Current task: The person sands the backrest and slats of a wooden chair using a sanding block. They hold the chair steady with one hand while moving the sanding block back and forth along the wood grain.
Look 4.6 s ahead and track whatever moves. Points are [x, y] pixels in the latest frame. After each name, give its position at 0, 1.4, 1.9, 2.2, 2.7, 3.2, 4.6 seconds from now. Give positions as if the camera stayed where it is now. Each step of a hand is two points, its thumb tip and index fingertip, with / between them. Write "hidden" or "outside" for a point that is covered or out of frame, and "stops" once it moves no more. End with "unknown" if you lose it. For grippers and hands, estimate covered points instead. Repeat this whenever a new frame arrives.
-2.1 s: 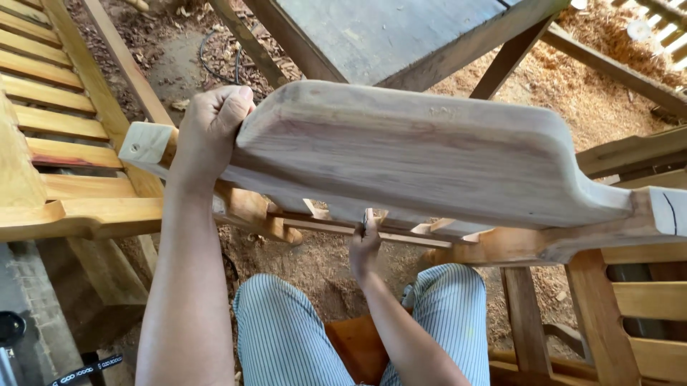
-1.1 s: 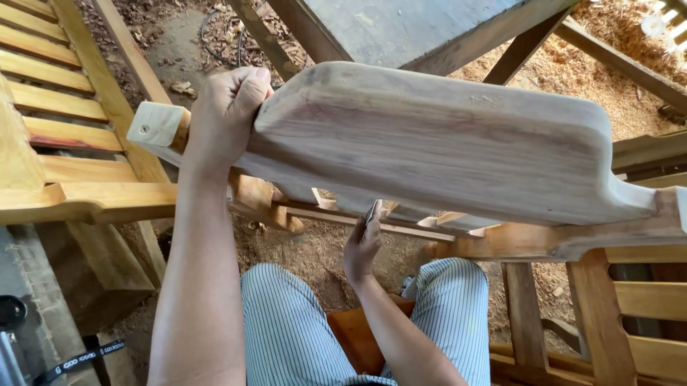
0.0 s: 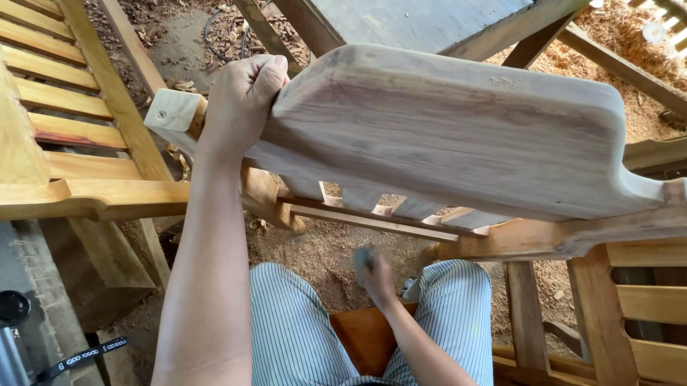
gray sanding block: [363, 262] [369, 237] [359, 217] [357, 222] [361, 263] [382, 290] [407, 213]
unfinished wooden chair backrest with slats: [429, 172] [421, 175] [413, 197] [409, 194] [414, 193] [410, 177] [409, 160]
left hand: [285, 58]/[276, 94] [274, 54]/[276, 95] [268, 69]/[280, 82] [265, 67]/[276, 101] [252, 55]/[264, 79] [263, 52]/[266, 62] [250, 51]/[256, 48]
right hand: [362, 261]/[366, 248] [373, 239]/[373, 226] [361, 219]/[359, 213] [365, 218]/[359, 221] [367, 253]/[365, 245] [387, 284]/[386, 276] [398, 214]/[397, 205]

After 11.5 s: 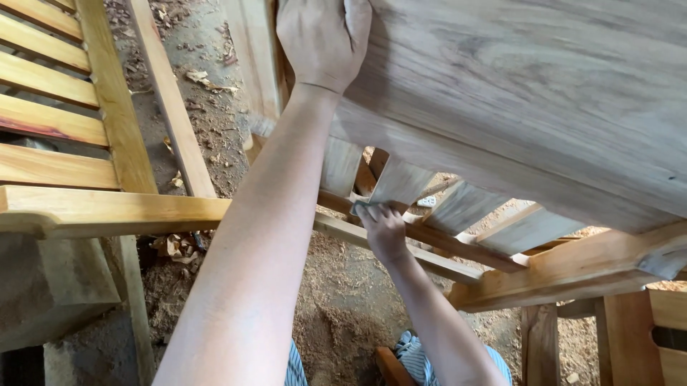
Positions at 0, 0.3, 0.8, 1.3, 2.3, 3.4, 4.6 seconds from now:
gray sanding block: [361, 207] [332, 202] [336, 199] [339, 181] [356, 190] [318, 156] [346, 165]
right hand: [362, 211]/[359, 206] [331, 207]/[325, 197] [345, 208]/[331, 196] [325, 203]/[327, 173] [363, 218]/[337, 192] outside outside

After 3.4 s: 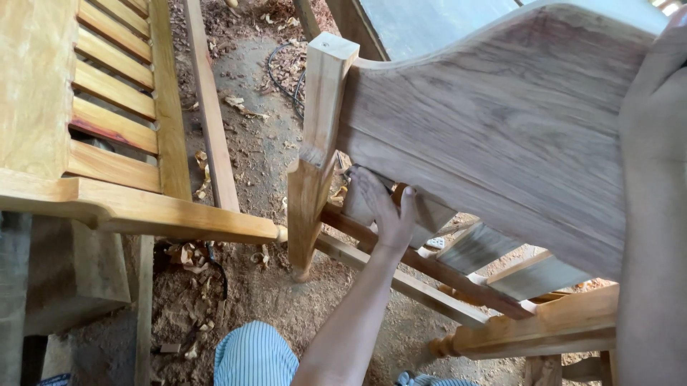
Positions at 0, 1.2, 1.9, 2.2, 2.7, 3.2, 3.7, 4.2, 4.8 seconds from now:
gray sanding block: [353, 174] [377, 185] [351, 214] [377, 188] [383, 212] [375, 184] [372, 193] [367, 182] [373, 183]
left hand: [407, 188]/[359, 169] [401, 190]/[352, 166] [393, 211]/[350, 197] [404, 197]/[360, 173] [397, 218]/[370, 194] [414, 214]/[384, 184] [400, 232]/[389, 194] [403, 225]/[384, 186] [415, 226]/[392, 184]
right hand: [678, 32]/[643, 29] outside/[662, 40] [685, 51]/[658, 49] outside/[655, 57] outside/[667, 45] outside/[669, 66] outside/[674, 62] [681, 48]/[666, 67] outside/[662, 72]

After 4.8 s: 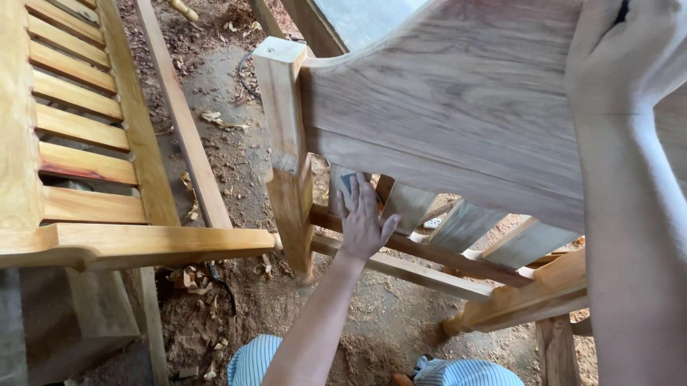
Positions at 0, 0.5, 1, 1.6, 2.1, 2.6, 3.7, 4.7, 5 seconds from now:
gray sanding block: [350, 183] [352, 181] [352, 179] [334, 175] [329, 174] [319, 189] [360, 178] [339, 175] [343, 179]
left hand: [398, 220]/[369, 182] [397, 216]/[372, 178] [392, 210]/[371, 176] [385, 193]/[342, 170] [378, 183]/[333, 170] [318, 192]/[300, 181] [347, 174]/[346, 169] [341, 170]/[342, 166] [343, 172]/[347, 169]
right hand: [624, 6]/[605, 33] [620, 6]/[608, 30] [620, 10]/[607, 38] [617, 10]/[608, 29] [617, 6]/[609, 22] outside/[609, 24] outside/[619, 0] [627, 0]/[612, 9] [628, 0]/[614, 6]

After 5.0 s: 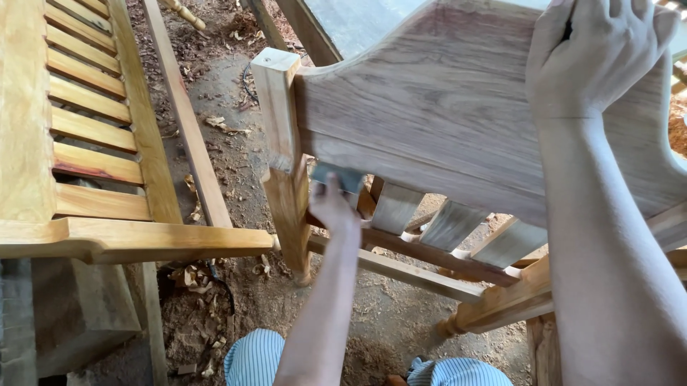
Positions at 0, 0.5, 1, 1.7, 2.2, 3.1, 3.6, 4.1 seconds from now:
gray sanding block: [337, 178] [375, 212] [361, 210] [380, 185] [381, 186] [402, 190] [403, 193] [389, 187]
left hand: [337, 172]/[341, 169] [368, 209]/[364, 202] [359, 218]/[357, 214] [278, 194]/[248, 173] [291, 74]/[265, 52] stops
right hand: [580, 18]/[570, 22] [546, 37]/[571, 3] [376, 229]/[371, 218] [392, 193]/[388, 184] [393, 188]/[390, 174] [413, 187]/[407, 187] [415, 187]/[409, 189] [402, 182]/[393, 185]

